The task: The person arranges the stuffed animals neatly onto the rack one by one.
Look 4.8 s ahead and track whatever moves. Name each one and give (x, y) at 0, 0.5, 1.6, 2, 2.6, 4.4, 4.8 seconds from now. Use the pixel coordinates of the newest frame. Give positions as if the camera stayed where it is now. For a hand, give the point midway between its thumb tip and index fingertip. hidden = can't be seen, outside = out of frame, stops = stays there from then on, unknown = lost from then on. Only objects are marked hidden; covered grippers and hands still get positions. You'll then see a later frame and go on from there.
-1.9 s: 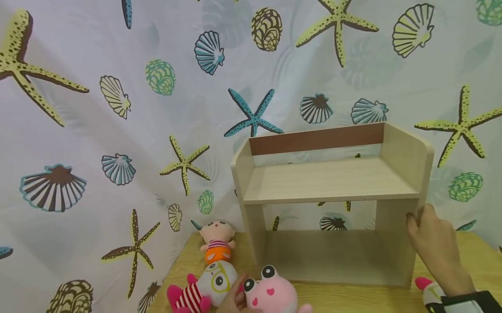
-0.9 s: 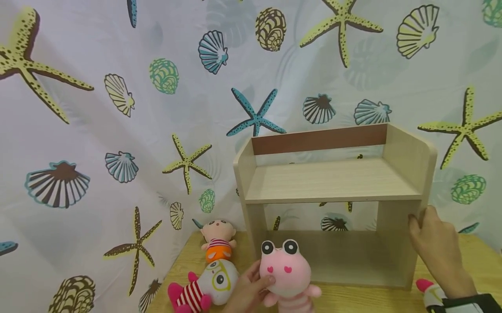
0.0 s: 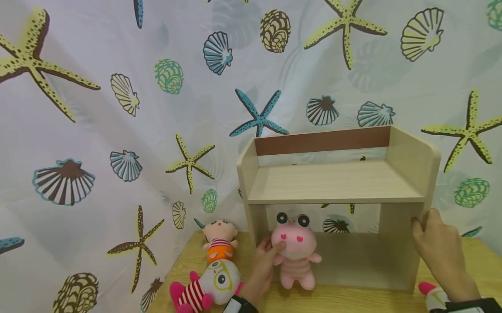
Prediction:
pink hippo plush: (296, 254) (293, 242) (289, 232) (289, 232) (294, 233) (287, 231) (287, 231)
left hand: (282, 234) (282, 223) (283, 216) (281, 216) (279, 224) (283, 235) (277, 257)

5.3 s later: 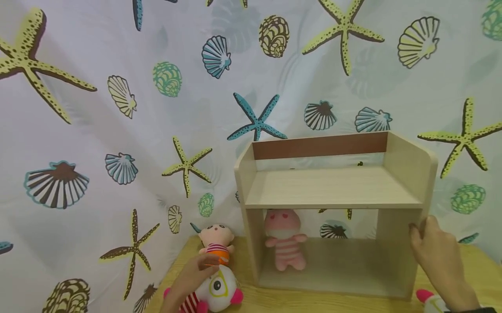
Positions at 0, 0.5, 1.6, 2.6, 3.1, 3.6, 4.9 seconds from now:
panda plush with yellow glasses: (210, 291) (210, 291) (206, 295) (227, 291) (268, 283) (293, 274) (344, 249)
left hand: (224, 258) (207, 273) (210, 283) (231, 279) (265, 272) (286, 263) (336, 239)

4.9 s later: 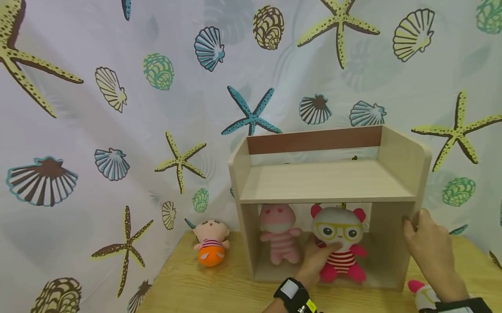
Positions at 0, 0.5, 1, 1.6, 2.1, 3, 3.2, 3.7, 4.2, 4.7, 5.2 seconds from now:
panda plush with yellow glasses: (339, 243) (342, 239) (347, 237) (348, 235) stops
left hand: (330, 233) (334, 229) (339, 227) (341, 224) (341, 224) (326, 225) (324, 224) (321, 236) (288, 234) (225, 221) (203, 237)

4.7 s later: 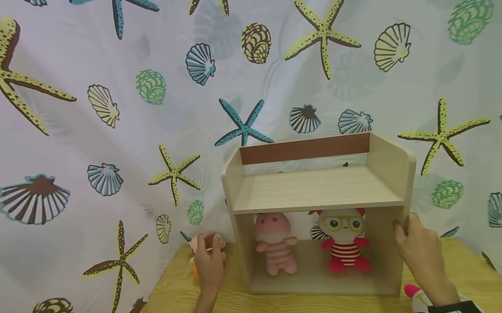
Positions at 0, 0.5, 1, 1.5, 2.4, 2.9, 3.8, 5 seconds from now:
boy doll with orange shorts: (206, 244) (206, 244) (208, 254) (206, 252) (207, 230) (202, 227) (224, 209) (261, 167)
left hand: (219, 231) (198, 248) (209, 254) (207, 252) (206, 233) (205, 228) (223, 216) (258, 174)

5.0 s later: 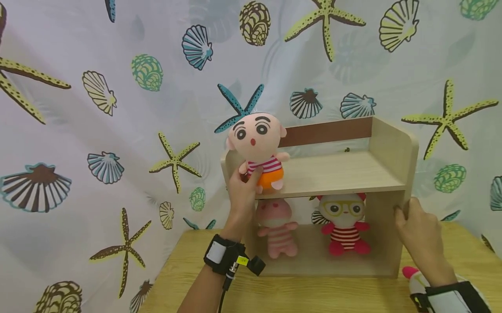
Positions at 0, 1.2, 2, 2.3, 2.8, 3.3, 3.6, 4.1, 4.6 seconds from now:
left hand: (258, 162) (260, 153) (259, 151) (254, 151) (250, 154) (244, 171) (229, 185) (240, 203) (243, 208)

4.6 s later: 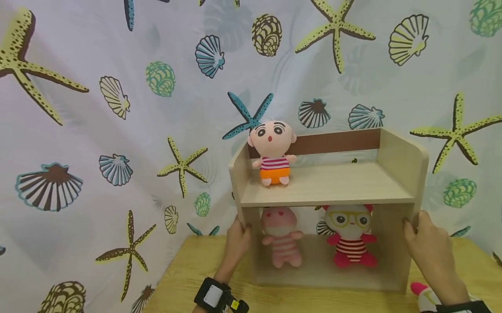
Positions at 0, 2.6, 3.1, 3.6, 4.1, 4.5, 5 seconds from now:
panda plush with yellow glasses: (426, 297) hidden hidden (424, 288) (416, 269) (402, 237) (392, 194)

